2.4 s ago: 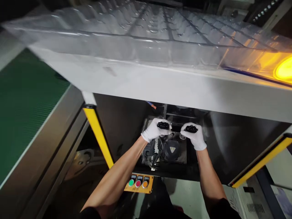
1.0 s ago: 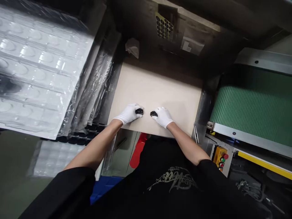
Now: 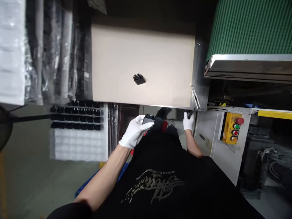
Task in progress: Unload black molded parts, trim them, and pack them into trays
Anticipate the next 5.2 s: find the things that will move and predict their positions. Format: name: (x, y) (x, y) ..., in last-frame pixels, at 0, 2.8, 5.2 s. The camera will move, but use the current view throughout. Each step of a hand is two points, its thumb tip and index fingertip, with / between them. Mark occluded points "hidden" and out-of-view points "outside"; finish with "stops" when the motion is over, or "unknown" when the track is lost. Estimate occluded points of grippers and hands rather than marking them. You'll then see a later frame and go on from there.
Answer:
black air blow gun: (190, 114) (160, 130) (159, 118)
left hand: (155, 123)/(148, 119) outside unknown
right hand: (185, 111)/(185, 112) (158, 133)/(160, 135) (153, 120)/(161, 119)

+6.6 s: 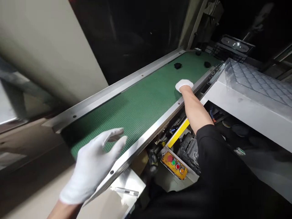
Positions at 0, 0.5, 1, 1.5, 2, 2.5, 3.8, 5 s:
black molded part: (178, 66) (178, 66) (178, 69) outside hidden hidden hidden hidden

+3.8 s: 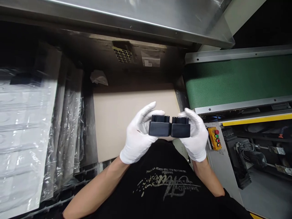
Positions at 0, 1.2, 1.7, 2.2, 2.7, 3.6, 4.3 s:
black molded part: (160, 126) (155, 130) (160, 137) (150, 139) (156, 135) (156, 134) (151, 140)
black molded part: (181, 127) (182, 169) (190, 174) (182, 152) (168, 137) (178, 139) (171, 130)
left hand: (169, 134)/(155, 104) (164, 136)/(149, 108) (172, 146)/(153, 110) (165, 142)/(151, 114) (160, 136)/(154, 118) (156, 137)/(158, 120) (157, 156)/(165, 136)
right hand: (171, 133)/(184, 111) (176, 170)/(158, 151) (186, 177)/(176, 148) (177, 151)/(182, 127) (170, 134)/(164, 117) (175, 140)/(177, 124) (173, 139)/(169, 125)

